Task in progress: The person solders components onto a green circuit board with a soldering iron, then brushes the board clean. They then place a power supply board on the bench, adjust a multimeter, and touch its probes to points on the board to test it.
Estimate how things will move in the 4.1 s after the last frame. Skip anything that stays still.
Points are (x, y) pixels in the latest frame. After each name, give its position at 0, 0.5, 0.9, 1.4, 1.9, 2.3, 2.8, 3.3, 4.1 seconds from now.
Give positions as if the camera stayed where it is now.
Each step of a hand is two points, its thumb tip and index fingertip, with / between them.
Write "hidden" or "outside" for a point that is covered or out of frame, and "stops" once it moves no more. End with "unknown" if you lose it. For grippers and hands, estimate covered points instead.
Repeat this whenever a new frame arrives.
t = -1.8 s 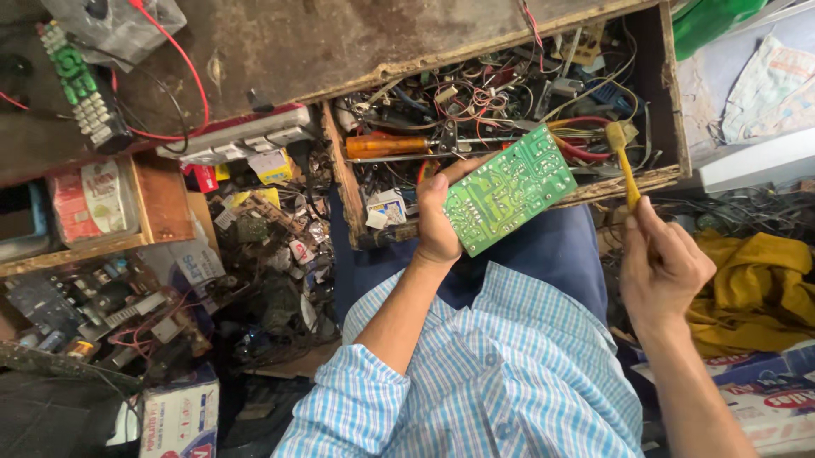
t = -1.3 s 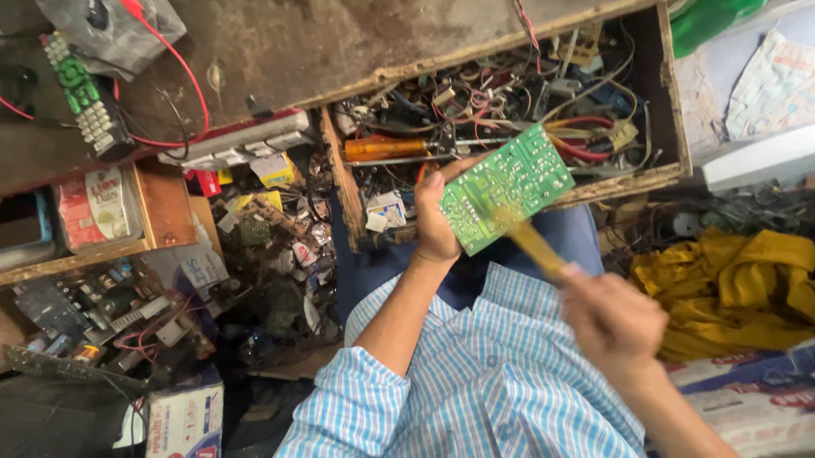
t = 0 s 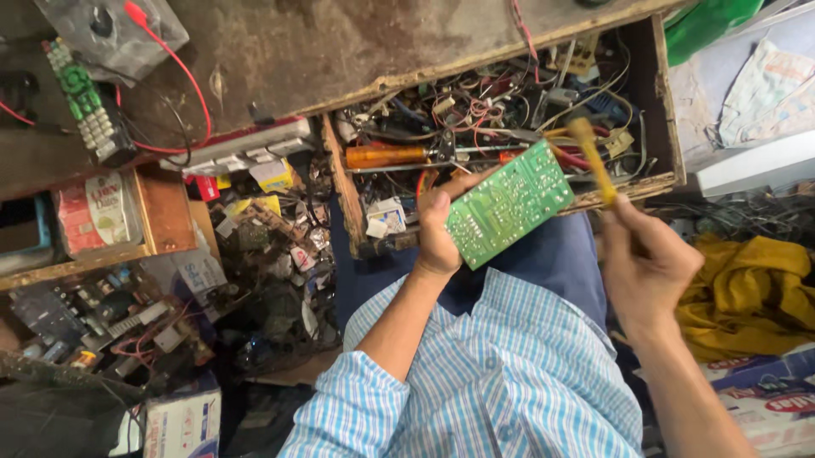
yellow toothbrush: (599, 172) (546, 221) (519, 242) (556, 229) (608, 201) (582, 194) (497, 242) (594, 174) (690, 180)
right hand: (600, 223)/(603, 216) (569, 256)/(573, 242) (562, 272)/(565, 263) (572, 256)/(580, 268) (617, 249)/(620, 244) (592, 242)/(592, 241) (558, 258)/(567, 262) (598, 221)/(604, 230) (685, 221)/(691, 218)

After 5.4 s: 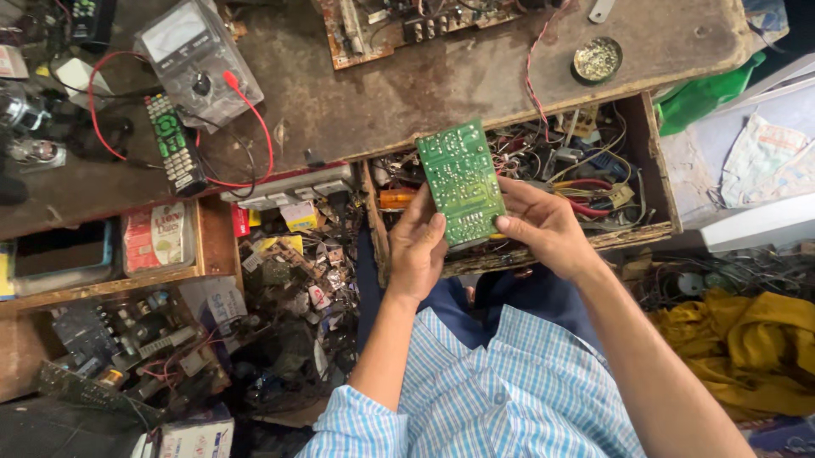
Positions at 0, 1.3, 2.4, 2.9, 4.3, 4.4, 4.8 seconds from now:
circuit board with green underside and brown component side: (461, 183) (473, 181) (452, 98) (439, 97) stops
left hand: (440, 216)/(438, 177) (460, 240)/(461, 198) (424, 128)/(437, 112) (242, 102)/(191, 61) unknown
right hand: (499, 221)/(490, 178) (516, 216)/(487, 191) (547, 189)/(496, 178) (577, 179)/(583, 175) (561, 181)/(568, 176) (568, 179)/(574, 172) outside

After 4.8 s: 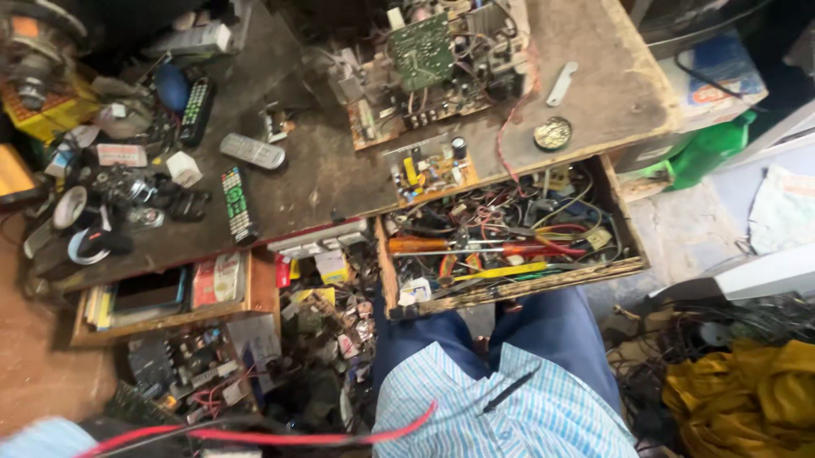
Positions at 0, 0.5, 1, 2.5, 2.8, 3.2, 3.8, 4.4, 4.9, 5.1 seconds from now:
circuit board with green underside and brown component side: (430, 169) (430, 169) (430, 169) (430, 169) (430, 169) (430, 169) (416, 177) (388, 182) (391, 194) (399, 231)
grey analog multimeter: hidden hidden (89, 225) (547, 219) (556, 216) (500, 248) (507, 237) (494, 235) stops

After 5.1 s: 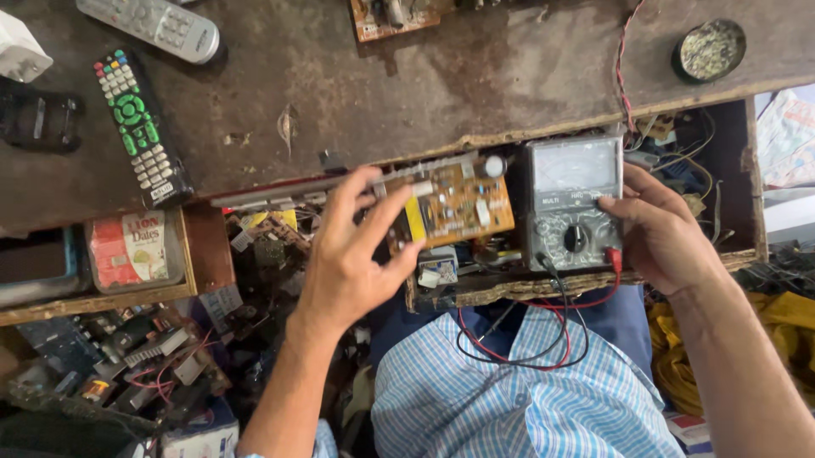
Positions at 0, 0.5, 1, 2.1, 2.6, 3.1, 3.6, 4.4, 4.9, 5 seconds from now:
circuit board with green underside and brown component side: (446, 204) (446, 233) (438, 121) stops
test probe with black lead: (500, 319) (500, 319) (500, 319) hidden hidden hidden hidden (670, 239) (522, 229) (490, 226)
left hand: (417, 243)/(408, 188) (421, 268)/(411, 221) (440, 168)/(395, 124) (540, 355)/(537, 308) (548, 337)/(547, 335) (284, 343)/(290, 346) unknown
right hand: (608, 200)/(596, 164) (608, 212)/(638, 172) (642, 275)/(653, 248) (604, 292)/(589, 300) (574, 309)/(564, 322) (582, 297)/(573, 310) (577, 312)/(559, 327) (645, 284)/(607, 280) (552, 345)/(517, 325) (604, 318)/(559, 289)

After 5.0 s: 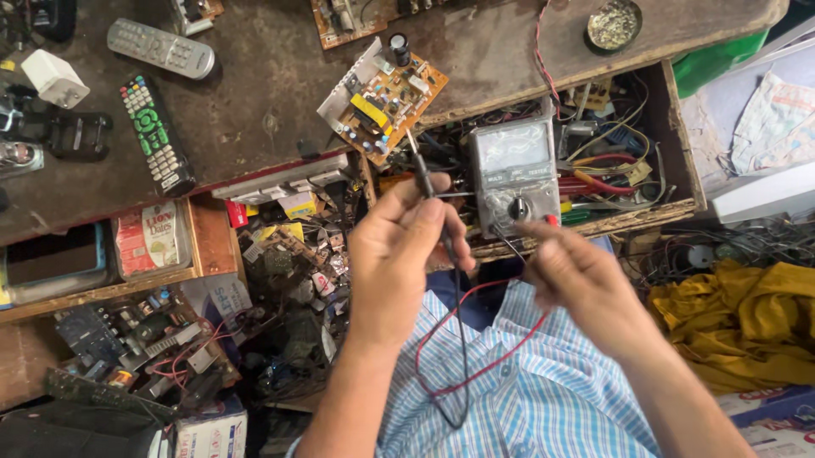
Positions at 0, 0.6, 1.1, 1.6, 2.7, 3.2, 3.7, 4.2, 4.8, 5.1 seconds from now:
test probe with black lead: (422, 172) (514, 250) (715, 235) (517, 258) (467, 262) (479, 263) (482, 268) stops
test probe with red lead: hidden (502, 227) (461, 256) (499, 243) (629, 256) (533, 264) (529, 267) stops
left hand: (447, 212)/(463, 197) (521, 270)/(515, 264) (437, 275)/(448, 251) (491, 254)/(510, 239) (479, 260)/(483, 244) (508, 255)/(508, 246) (510, 257)/(511, 252) (504, 256)/(504, 253) (513, 260)/(513, 254) (514, 263)/(513, 256)
right hand: (540, 254)/(504, 237) (548, 243)/(535, 212) (720, 221)/(703, 199) (525, 277)/(527, 254) (636, 267)/(632, 240) (532, 271)/(527, 262) (524, 281)/(522, 258) (537, 275)/(539, 249) (528, 276)/(527, 261) (528, 278)/(526, 262)

